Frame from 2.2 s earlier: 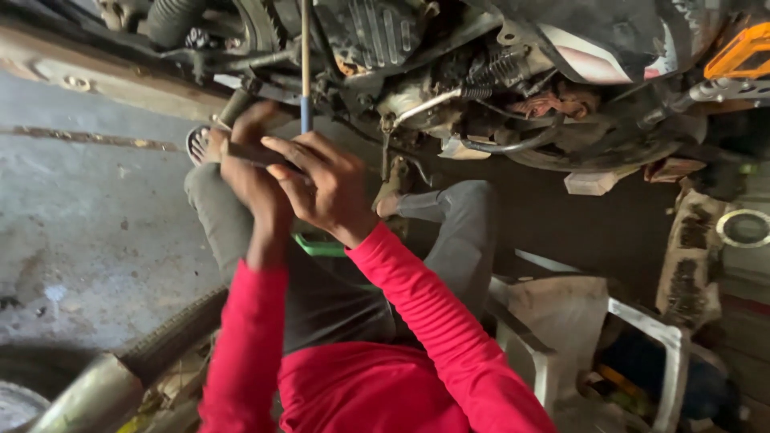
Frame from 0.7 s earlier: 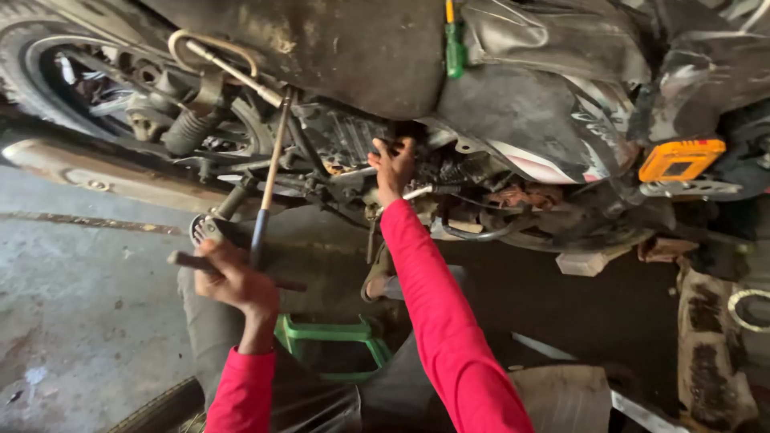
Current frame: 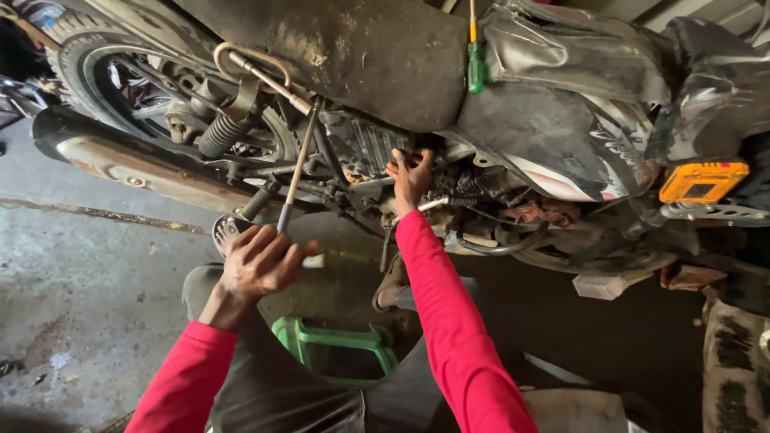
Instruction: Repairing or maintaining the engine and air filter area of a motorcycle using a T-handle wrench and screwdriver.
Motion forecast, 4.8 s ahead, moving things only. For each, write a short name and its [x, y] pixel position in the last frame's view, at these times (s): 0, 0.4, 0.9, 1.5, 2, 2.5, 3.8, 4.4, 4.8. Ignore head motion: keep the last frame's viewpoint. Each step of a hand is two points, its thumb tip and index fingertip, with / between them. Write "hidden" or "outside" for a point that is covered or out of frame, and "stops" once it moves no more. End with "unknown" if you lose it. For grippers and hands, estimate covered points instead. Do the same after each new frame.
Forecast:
T-handle wrench: [291, 192] [300, 177] [313, 166] [303, 168] [289, 171] [277, 171] [270, 169] [265, 179] [265, 180]
left hand: [313, 237]/[283, 259] [329, 222]/[306, 234] [332, 219]/[335, 218] [321, 209]/[305, 219] [287, 239]/[278, 236] [255, 238]/[238, 231] [250, 257]/[210, 241] [246, 254]/[198, 240] [258, 278]/[261, 251]
right hand: [395, 149]/[412, 149] [396, 151]/[410, 148] [396, 156]/[413, 150] [301, 185]/[285, 186] [287, 178]/[280, 178] [274, 184]/[262, 180] [268, 188]/[258, 169] stops

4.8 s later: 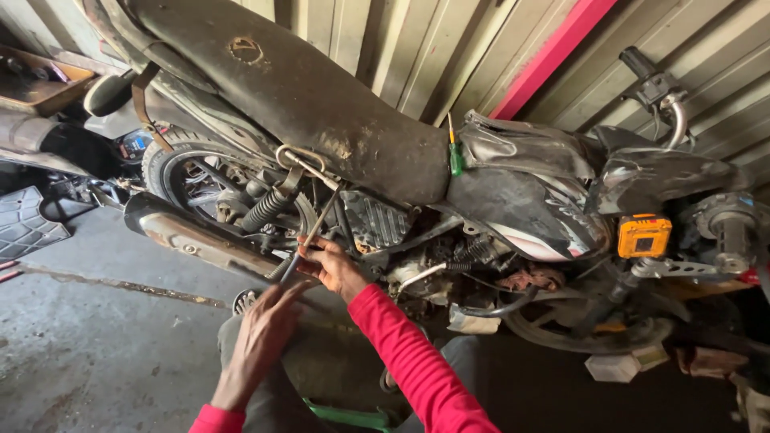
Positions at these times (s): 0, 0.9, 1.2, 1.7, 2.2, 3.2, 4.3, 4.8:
left hand: [298, 311]/[304, 288] [285, 304]/[282, 281] [283, 311]/[262, 294] [289, 304]/[265, 287] [285, 322]/[292, 294] [268, 300]/[273, 328] [267, 304]/[279, 275] [273, 317]/[276, 302]
right hand: [304, 249]/[299, 238] [306, 248]/[298, 236] [308, 246]/[304, 238] [308, 244]/[305, 240] [311, 241]/[304, 238] [316, 242]/[313, 236] [315, 235]/[304, 228] [312, 246]/[305, 239]

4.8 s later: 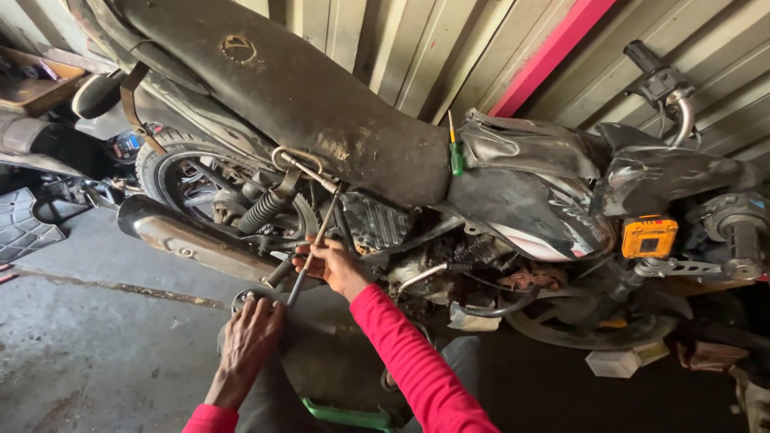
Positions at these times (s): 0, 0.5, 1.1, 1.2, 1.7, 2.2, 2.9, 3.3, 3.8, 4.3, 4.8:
T-handle wrench: [314, 248] [318, 253] [406, 290] [414, 303] [411, 328] [405, 334] stops
left hand: [274, 320]/[277, 305] [289, 337]/[288, 326] [329, 233]/[323, 237] [335, 208]/[330, 206] [339, 183]/[331, 196] [343, 184]/[337, 191] [339, 187]/[335, 192] [339, 185]/[334, 188] [340, 186]/[335, 190] [328, 213]/[324, 207] [343, 186]/[337, 190]
right hand: [313, 246]/[306, 239] [316, 257]/[308, 250] [394, 301]/[392, 293] [399, 316]/[398, 309] [397, 340]/[397, 333] [391, 346]/[391, 341] stops

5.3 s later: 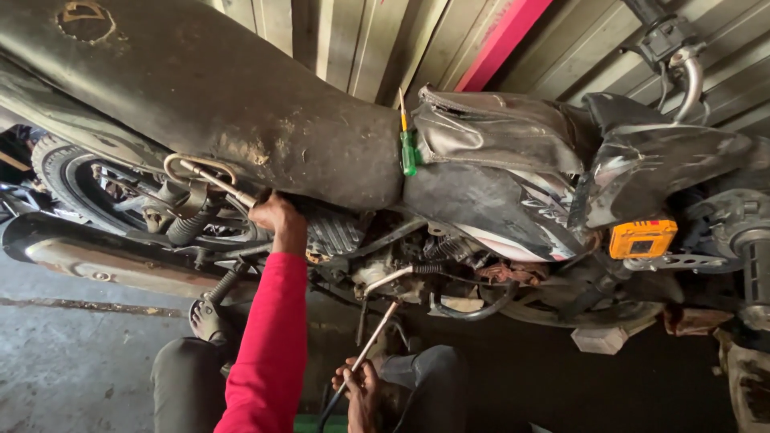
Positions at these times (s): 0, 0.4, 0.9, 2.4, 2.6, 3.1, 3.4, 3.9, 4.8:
T-handle wrench: [363, 354] [366, 352] [364, 352] [268, 280] [268, 278] [267, 275] [264, 277] [252, 272] [222, 276]
left hand: [270, 202]/[264, 202] [276, 187]/[272, 192] [276, 188]/[273, 195] [255, 373]/[239, 359] [256, 361]/[243, 349] [251, 358]/[242, 341] [250, 370]/[238, 350] [224, 351]/[220, 338] [202, 315]/[209, 311]
right hand: [346, 368]/[347, 362] [347, 367]/[349, 361] [348, 365]/[348, 359] [274, 261]/[270, 257] [276, 254]/[272, 250] [277, 251]/[271, 244] [281, 248]/[272, 239] [270, 265]/[254, 267] [256, 342]/[256, 329]

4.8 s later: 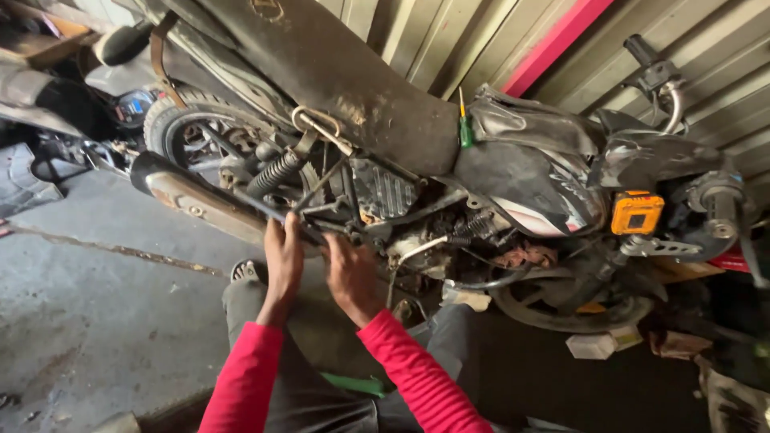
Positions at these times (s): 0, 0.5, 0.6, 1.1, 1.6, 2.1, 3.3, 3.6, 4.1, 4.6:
T-handle wrench: [313, 191] [322, 221] [315, 213] [318, 209] [315, 214] [316, 221] stops
left hand: [292, 219]/[294, 220] [296, 250]/[299, 224] [294, 255]/[300, 223] [301, 250]/[300, 240] [307, 259]/[306, 247] [300, 260]/[282, 243] [303, 271]/[305, 254] [298, 267]/[277, 254] [301, 264]/[290, 262] [292, 257]/[277, 259]
right hand: [329, 248]/[330, 238] [322, 214]/[312, 221] [318, 210]/[313, 217] [318, 222]/[308, 214] [317, 221]/[308, 212] [318, 228]/[311, 219] [319, 222]/[311, 221] [318, 229]/[311, 220] [317, 232]/[308, 224] [313, 233]/[306, 223]

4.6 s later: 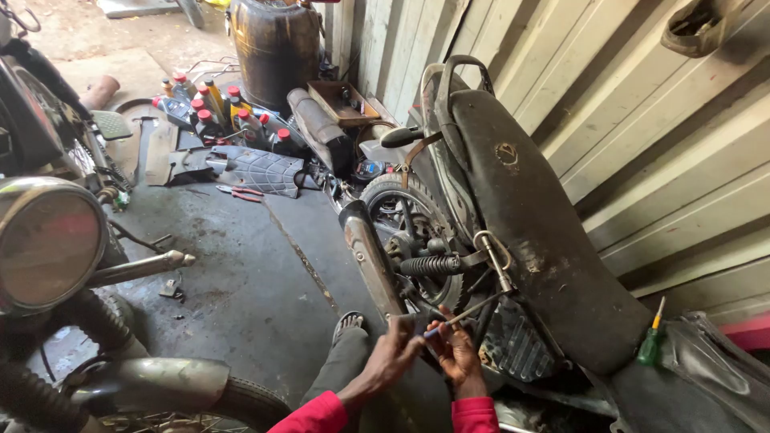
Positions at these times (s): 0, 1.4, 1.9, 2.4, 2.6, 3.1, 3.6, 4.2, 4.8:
T-handle wrench: [457, 319] [457, 326] [447, 327] [457, 333] [455, 328] [466, 345] [475, 389] outside outside
left hand: [417, 336]/[404, 328] [381, 337]/[374, 335] [382, 349]/[380, 348] [371, 345]/[368, 342] [374, 347]/[372, 346] [368, 350]/[372, 353] [407, 350]/[407, 354] [518, 291]/[502, 281] [532, 333]/[495, 298]
right hand: [444, 324]/[442, 310] [443, 334]/[441, 320] [443, 333]/[438, 318] [455, 338]/[451, 318] [445, 334]/[446, 321] [453, 353]/[454, 337] [452, 404]/[454, 392] outside outside/[482, 431]

